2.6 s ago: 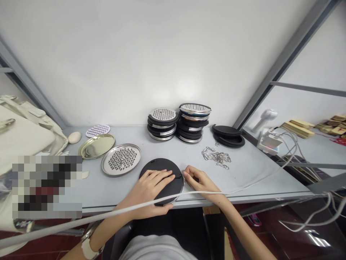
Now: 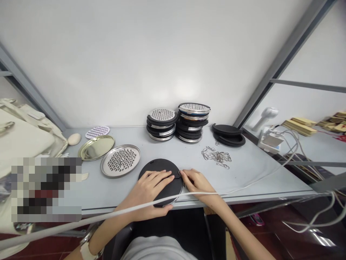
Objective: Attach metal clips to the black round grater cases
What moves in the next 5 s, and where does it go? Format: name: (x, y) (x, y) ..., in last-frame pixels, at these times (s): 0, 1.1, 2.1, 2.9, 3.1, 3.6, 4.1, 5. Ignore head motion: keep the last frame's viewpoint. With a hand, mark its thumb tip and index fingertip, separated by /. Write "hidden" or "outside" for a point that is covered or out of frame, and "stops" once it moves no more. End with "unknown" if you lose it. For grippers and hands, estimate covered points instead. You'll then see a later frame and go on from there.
right hand: (181, 172)/(185, 184) (182, 171)/(185, 175) (180, 174)/(178, 170) (183, 186)/(179, 171) (182, 186)/(178, 171) (181, 183)/(179, 174) (182, 182)/(179, 171) (183, 176)/(180, 170)

